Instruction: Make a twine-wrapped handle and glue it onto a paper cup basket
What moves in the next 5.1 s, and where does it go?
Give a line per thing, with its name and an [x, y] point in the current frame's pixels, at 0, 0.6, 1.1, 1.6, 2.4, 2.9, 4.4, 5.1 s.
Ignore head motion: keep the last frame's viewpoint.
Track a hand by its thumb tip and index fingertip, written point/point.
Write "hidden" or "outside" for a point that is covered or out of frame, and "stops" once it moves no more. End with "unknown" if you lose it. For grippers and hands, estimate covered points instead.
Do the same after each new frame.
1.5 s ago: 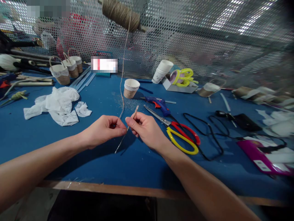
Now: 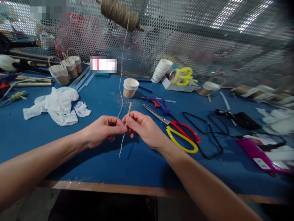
right hand: [124, 118]/[126, 124] [123, 120]/[130, 126] [124, 118]/[132, 126] [124, 120]/[126, 125] [122, 121]/[131, 128] [123, 120]/[129, 127] [121, 120]/[130, 127] [123, 121]/[126, 126]

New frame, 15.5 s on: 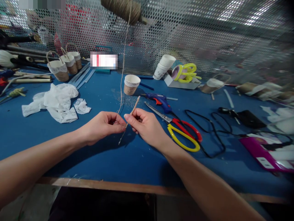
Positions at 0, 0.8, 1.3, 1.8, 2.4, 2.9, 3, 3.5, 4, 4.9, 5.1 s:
right hand: [124, 116]/[132, 124] [124, 115]/[130, 123] [122, 117]/[131, 125] [123, 117]/[128, 123] [124, 117]/[129, 125] [124, 119]/[127, 124] stops

